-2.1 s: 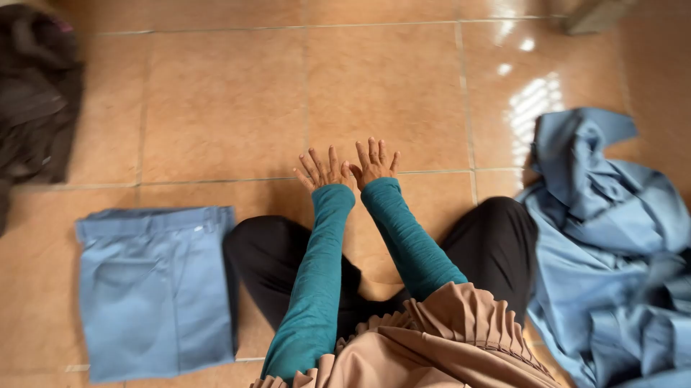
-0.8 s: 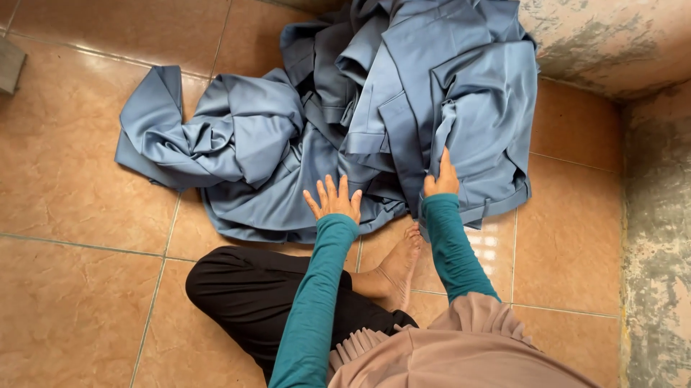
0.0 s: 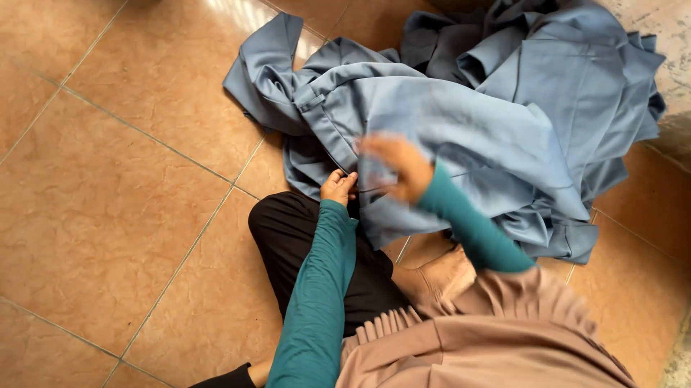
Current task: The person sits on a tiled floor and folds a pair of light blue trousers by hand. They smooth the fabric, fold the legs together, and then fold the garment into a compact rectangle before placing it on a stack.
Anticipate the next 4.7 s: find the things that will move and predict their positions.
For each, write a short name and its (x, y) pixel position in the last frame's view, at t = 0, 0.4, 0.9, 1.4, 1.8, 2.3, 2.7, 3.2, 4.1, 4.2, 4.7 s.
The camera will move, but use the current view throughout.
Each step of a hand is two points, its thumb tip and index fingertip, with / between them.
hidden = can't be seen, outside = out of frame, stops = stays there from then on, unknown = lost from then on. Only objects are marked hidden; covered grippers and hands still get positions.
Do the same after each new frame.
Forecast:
light blue trousers: (448, 151) (439, 151) (449, 153) (460, 154) (411, 173) (378, 171) (292, 173) (227, 203) (198, 216) (186, 219) (69, 344)
left hand: (356, 174)/(351, 171) (313, 124)/(311, 111) (290, 154)/(298, 147) (298, 158)/(295, 156) (223, 161)/(235, 169) (219, 151)/(219, 153) (124, 266)/(129, 274) (74, 358)/(89, 363) (163, 255)/(185, 263) (171, 269)/(159, 265) outside/(70, 386)
right hand: (374, 183)/(361, 151) (371, 177)/(360, 166) (397, 87)/(397, 82) (402, 66)/(395, 61) (281, 213)/(271, 177) (296, 204)/(285, 167) (243, 217)/(234, 217) (227, 239)/(224, 239) (229, 233)/(225, 230) (230, 227)/(225, 225) (231, 226)/(223, 226)

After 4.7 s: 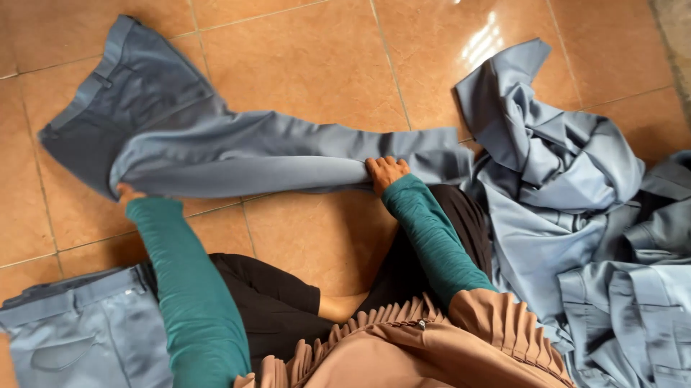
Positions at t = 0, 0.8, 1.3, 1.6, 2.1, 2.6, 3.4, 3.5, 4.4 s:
light blue trousers: (238, 154) (222, 163) (186, 133) (213, 152) (220, 145) (226, 153) (256, 144) (257, 146) (241, 143)
left hand: (163, 169)/(178, 179) (259, 161)/(254, 184) (123, 152)/(110, 161) (228, 195)/(236, 213) (263, 159)/(265, 153) (271, 119)/(275, 108) (272, 98)/(268, 98) (272, 101)/(267, 101) (276, 103)/(264, 87)
right hand: (375, 172)/(371, 166) (375, 187)/(371, 164) (415, 104)/(393, 99) (420, 162)/(408, 156) (394, 161)/(405, 149) (405, 151)/(418, 144) (416, 147)/(425, 149) (416, 147)/(425, 149) (407, 146)/(431, 137)

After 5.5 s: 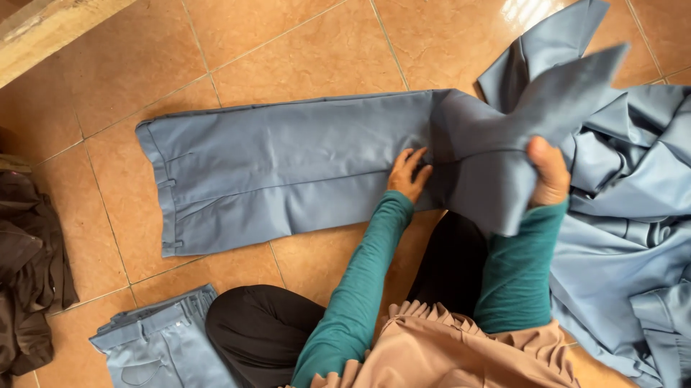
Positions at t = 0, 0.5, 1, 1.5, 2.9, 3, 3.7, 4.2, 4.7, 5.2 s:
light blue trousers: (329, 162) (294, 169) (294, 172) (290, 170) (270, 177) (269, 175) (257, 185) (255, 182) (268, 180) (319, 171)
left hand: (430, 168)/(425, 149) (269, 191)/(287, 188) (288, 205)/(273, 195) (326, 183)/(324, 172) (274, 187)/(262, 177) (274, 184)/(263, 177) (293, 132)/(289, 123) (284, 116)/(280, 118) (302, 148)/(298, 144) (391, 173)/(385, 150)
right hand: (543, 147)/(530, 115) (360, 154)/(356, 137) (426, 146)/(437, 130) (323, 174)/(335, 149) (417, 163)/(428, 130) (399, 174)/(409, 129) (460, 137)/(474, 136) (472, 130)/(482, 128) (470, 133)/(486, 131) (504, 102)/(500, 65)

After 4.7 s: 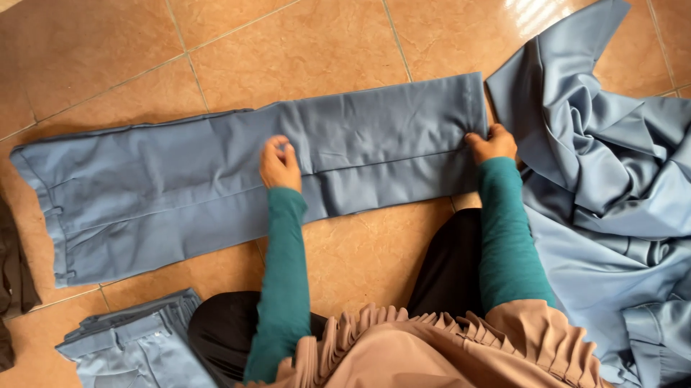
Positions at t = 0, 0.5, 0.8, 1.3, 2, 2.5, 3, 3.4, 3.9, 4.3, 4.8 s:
light blue trousers: (250, 178) (308, 177) (286, 177) (274, 175) (264, 171) (254, 179) (277, 209) (313, 188) (326, 187) (322, 190) (319, 190)
left hand: (288, 146)/(284, 141) (383, 175)/(378, 151) (408, 177)/(401, 153) (277, 198)/(271, 186) (273, 205)/(262, 190) (298, 234)/(284, 207) (377, 228)/(373, 223) (401, 249)/(400, 246) (290, 214)/(275, 213) (275, 230)/(254, 224) (279, 237)/(250, 229)
right hand: (467, 136)/(483, 134) (524, 127)/(520, 81) (396, 142)/(413, 98) (382, 146)/(380, 127) (412, 139)/(421, 134) (401, 185)/(427, 156) (298, 232)/(295, 193) (352, 235)/(349, 210) (379, 227)/(372, 200) (422, 195)/(412, 181) (415, 243)/(409, 233)

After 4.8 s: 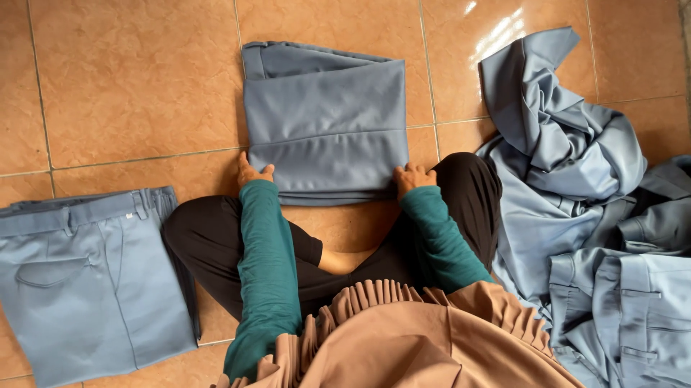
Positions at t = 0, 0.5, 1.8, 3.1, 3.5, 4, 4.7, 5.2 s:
light blue trousers: (326, 125) (314, 127) (311, 118) (328, 108) (312, 111) (313, 115) (314, 116) (331, 105)
left hand: (271, 167)/(242, 153) (283, 120)/(279, 107) (369, 59)/(366, 61) (345, 32)/(344, 27) (246, 131)/(234, 127) (243, 140)/(228, 149) (292, 144)/(272, 129) (303, 164)/(261, 160)
right hand: (404, 188)/(399, 180) (395, 188)/(393, 174) (395, 186)/(393, 178) (407, 162)/(398, 146) (383, 144)/(381, 118) (377, 152)/(380, 125) (338, 159)/(344, 134) (361, 144)/(370, 115)

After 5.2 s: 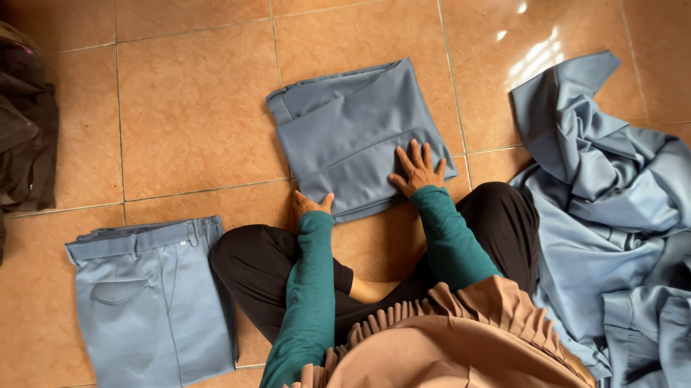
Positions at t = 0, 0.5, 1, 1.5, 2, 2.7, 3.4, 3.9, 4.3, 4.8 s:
light blue trousers: (360, 140) (360, 145) (286, 177) (353, 131) (360, 133) (361, 150) (355, 146) (354, 147) stops
left hand: (333, 195)/(295, 192) (334, 188)/(331, 192) (291, 173)/(276, 164) (329, 178)/(311, 171) (289, 182)/(286, 175) (306, 176)/(294, 180) (289, 180)/(286, 180) (306, 215)/(292, 198) (283, 208)/(279, 192) (296, 189)/(284, 194)
right hand: (388, 176)/(396, 148) (387, 221)/(391, 169) (372, 212)/(358, 210) (383, 191)/(399, 173) (409, 187)/(418, 174) (422, 144)/(430, 145) (425, 152)/(426, 156) (429, 204)/(431, 188) (428, 205)/(428, 193) (411, 169)/(415, 169)

